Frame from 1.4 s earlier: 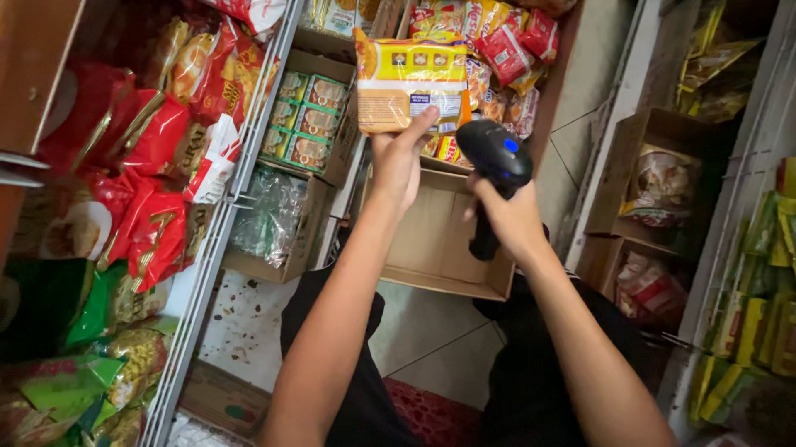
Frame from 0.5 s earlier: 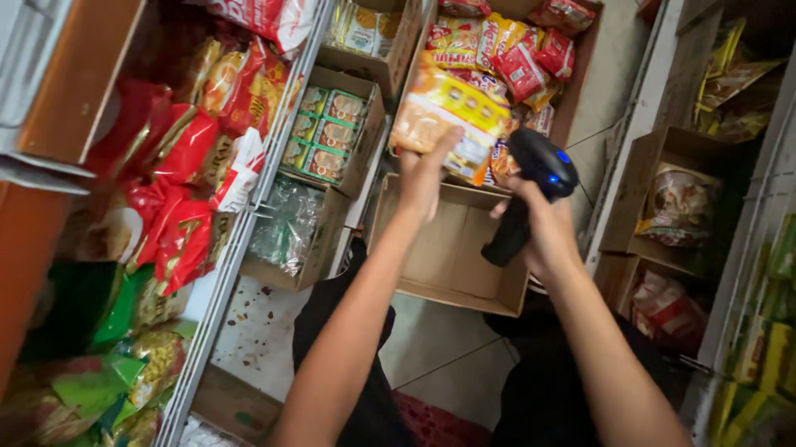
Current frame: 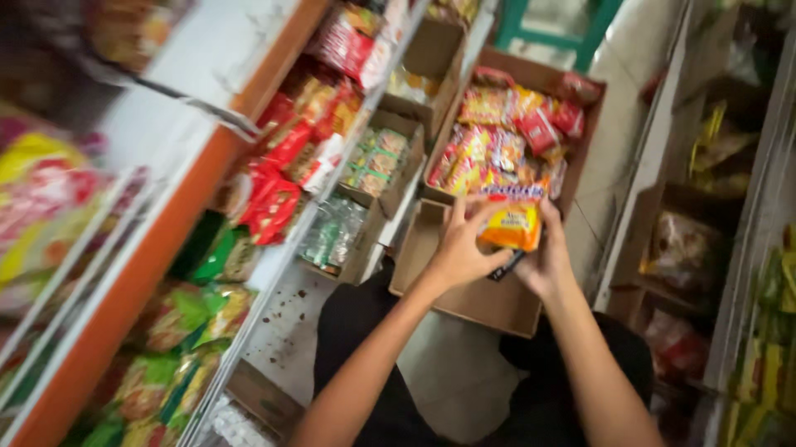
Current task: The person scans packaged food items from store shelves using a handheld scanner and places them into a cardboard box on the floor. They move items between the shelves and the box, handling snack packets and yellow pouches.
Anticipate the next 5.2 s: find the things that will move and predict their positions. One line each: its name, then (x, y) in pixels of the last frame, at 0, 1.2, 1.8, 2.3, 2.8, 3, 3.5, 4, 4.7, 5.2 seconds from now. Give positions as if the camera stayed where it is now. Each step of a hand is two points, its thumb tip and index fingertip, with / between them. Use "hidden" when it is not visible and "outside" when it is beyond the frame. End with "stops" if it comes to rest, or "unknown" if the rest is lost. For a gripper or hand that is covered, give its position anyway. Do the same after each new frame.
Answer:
black handheld barcode scanner: (507, 264) outside hidden hidden hidden outside (514, 212) (526, 242) (548, 211) (456, 225)
empty cardboard box: (470, 276) (470, 276) (470, 276) (470, 276) (470, 276) (470, 276) (470, 276) (470, 276) (473, 218) (386, 260)
right hand: (546, 201)/(515, 196) outside unknown

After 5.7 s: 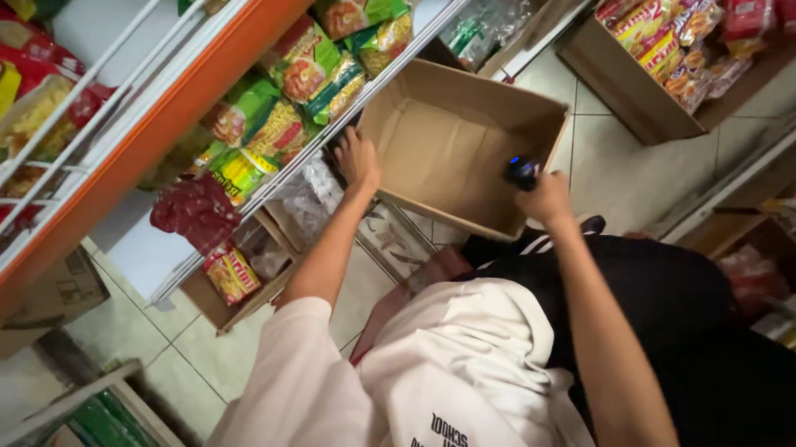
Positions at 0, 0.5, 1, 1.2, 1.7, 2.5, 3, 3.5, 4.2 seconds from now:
black handheld barcode scanner: (521, 173) (478, 196) (540, 117) (673, 79) outside (730, 179) (728, 161) (701, 170) (715, 143)
empty cardboard box: (458, 147) (428, 148) (389, 165) (376, 169) (508, 37) stops
cardboard box of snack packets: (684, 50) (684, 50) (684, 50) (684, 50) (684, 50) (704, 67) (669, 101) (624, 144) (725, 107)
small red snack packet: (744, 19) (744, 19) (744, 19) (744, 19) (744, 19) (744, 19) (744, 19) (744, 19) (677, 128)
left hand: (365, 148)/(362, 140) (419, 172)/(416, 159) (426, 225)/(427, 203) (421, 203)/(415, 195) (674, 102)/(677, 89) (604, 145)/(624, 127) (546, 212)/(562, 182) (536, 223)/(532, 213) (666, 122)/(692, 92)
right hand: (524, 194)/(530, 187) (465, 208)/(463, 205) (519, 117)/(511, 121) (636, 92)/(635, 88) outside (726, 203)/(734, 185) (715, 194)/(733, 169) (692, 195)/(710, 179) (718, 172)/(727, 162)

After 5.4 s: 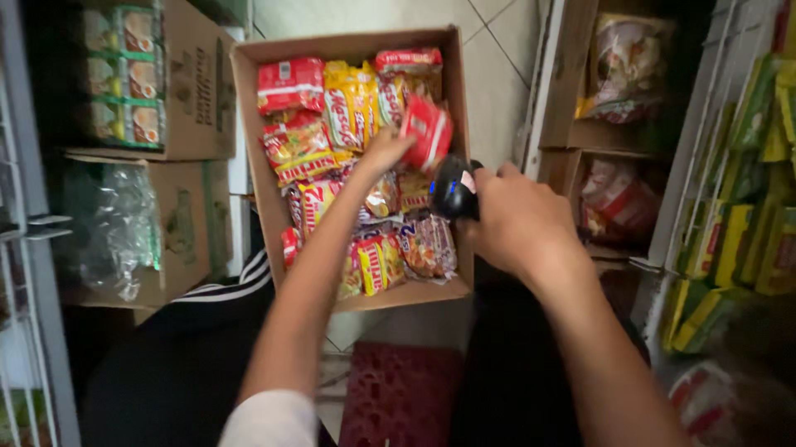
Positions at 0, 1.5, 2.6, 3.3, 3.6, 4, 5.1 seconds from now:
black handheld barcode scanner: (454, 190) (418, 203) (434, 195) (444, 196) (447, 196) (452, 209) (487, 117)
yellow Masako seasoning pouch: (352, 106) (352, 106) (352, 106) (352, 106) (352, 106) (352, 106) (374, 75)
small red snack packet: (424, 132) (400, 251) (387, 232) stops
small red snack packet: (290, 84) (290, 84) (301, 119) hidden hidden hidden hidden
left hand: (414, 142)/(410, 140) (379, 211)/(378, 208) (310, 155)/(308, 147) (430, 264)/(424, 275) (360, 166)/(347, 141) (354, 165)/(326, 116) (342, 105)/(344, 90)
right hand: (477, 229)/(488, 193) (441, 242)/(453, 208) (449, 237)/(458, 200) (462, 236)/(476, 206) (465, 236)/(475, 204) (469, 246)/(479, 208) (478, 165)/(490, 143)

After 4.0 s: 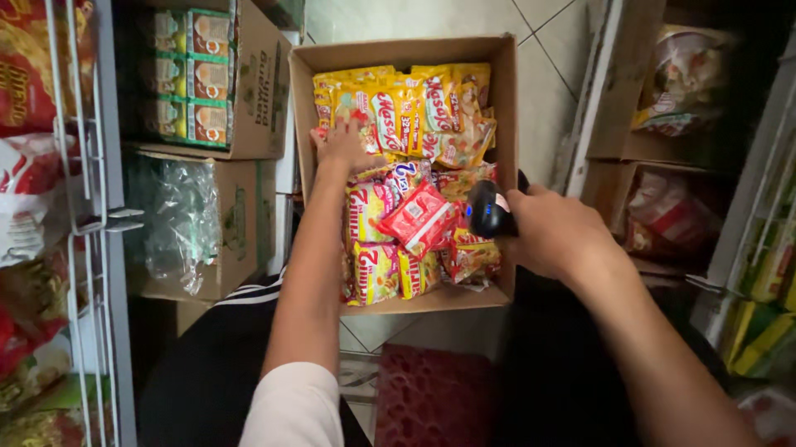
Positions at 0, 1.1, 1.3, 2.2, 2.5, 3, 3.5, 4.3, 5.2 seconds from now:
black handheld barcode scanner: (489, 210) (532, 120) (556, 165) (461, 313) (529, 323) (532, 320) (468, 390) (444, 404) (660, 382)
yellow Masako seasoning pouch: (379, 112) (420, 79) (435, 160) (354, 296) (407, 312) (390, 264) (378, 246) (347, 244) (484, 348)
left hand: (383, 166)/(356, 118) (388, 105)/(392, 90) (372, 176)/(372, 159) (325, 272)/(365, 240) (404, 361)/(399, 308) (361, 307)/(374, 264) (324, 276)/(355, 227) (386, 309)/(339, 235) (477, 397)/(462, 327)
right hand: (506, 247)/(516, 209) (521, 167)/(532, 145) (522, 183)/(525, 169) (422, 357)/(426, 313) (470, 363)/(494, 314) (495, 358)/(503, 330) (468, 427)/(471, 393) (443, 443)/(440, 403) (605, 407)/(635, 365)

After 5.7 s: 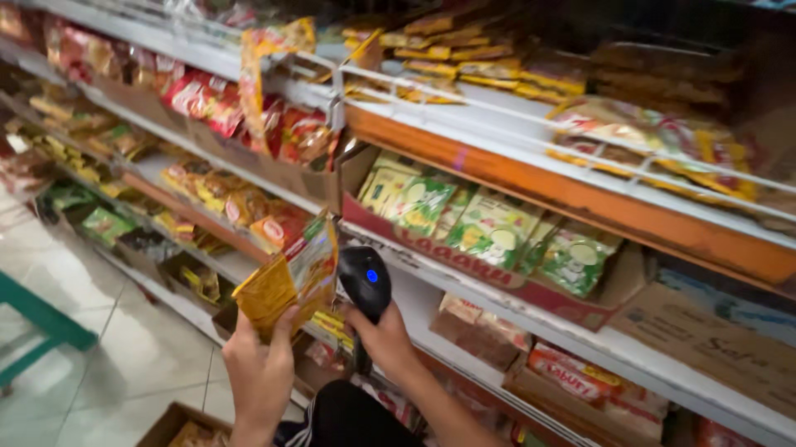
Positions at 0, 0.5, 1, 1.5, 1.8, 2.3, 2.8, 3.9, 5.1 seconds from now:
black handheld barcode scanner: (364, 283) (520, 238) (741, 248) (705, 218) (656, 210) (233, 312) (166, 395) (199, 394) (158, 350)
yellow Masako seasoning pouch: (292, 283) (588, 96) (680, 131) (668, 127) (647, 124) hidden hidden hidden hidden
yellow Masako seasoning pouch: hidden hidden hidden hidden hidden hidden (152, 435) (207, 383) (96, 427)
left hand: (290, 307)/(273, 289) (450, 136)/(497, 83) (625, 134)/(632, 99) (647, 125)/(586, 75) (595, 89)/(561, 54) (200, 375)/(203, 366) outside (195, 400)/(190, 392) outside
right hand: (345, 310)/(349, 306) (487, 262)/(481, 236) (685, 261)/(683, 222) (654, 220)/(661, 193) (597, 225)/(599, 206) (231, 341)/(232, 307) (186, 405)/(180, 387) (216, 401)/(217, 377) (157, 382)/(155, 373)

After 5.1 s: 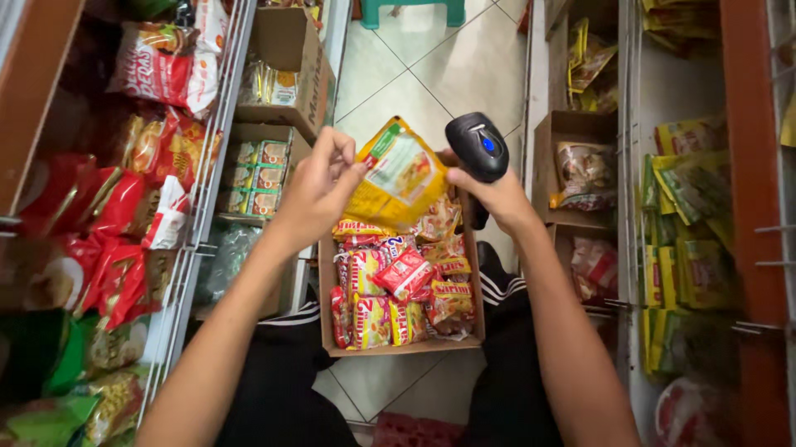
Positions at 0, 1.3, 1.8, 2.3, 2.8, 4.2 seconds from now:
black handheld barcode scanner: (478, 149) (493, 151) (487, 157) (509, 146) (509, 155) (487, 163)
yellow Masako seasoning pouch: (396, 176) (416, 186) (426, 170) (449, 134) (448, 146) (399, 148)
left hand: (360, 169)/(347, 163) (412, 229)/(424, 197) (418, 220)/(429, 186) (414, 190)/(419, 178) (408, 190)/(415, 177) (426, 195)/(435, 172)
right hand: (452, 179)/(455, 165) (464, 172)/(468, 165) (459, 183)/(451, 161) (462, 172)/(465, 141) (475, 168)/(456, 155) (458, 181)/(464, 173)

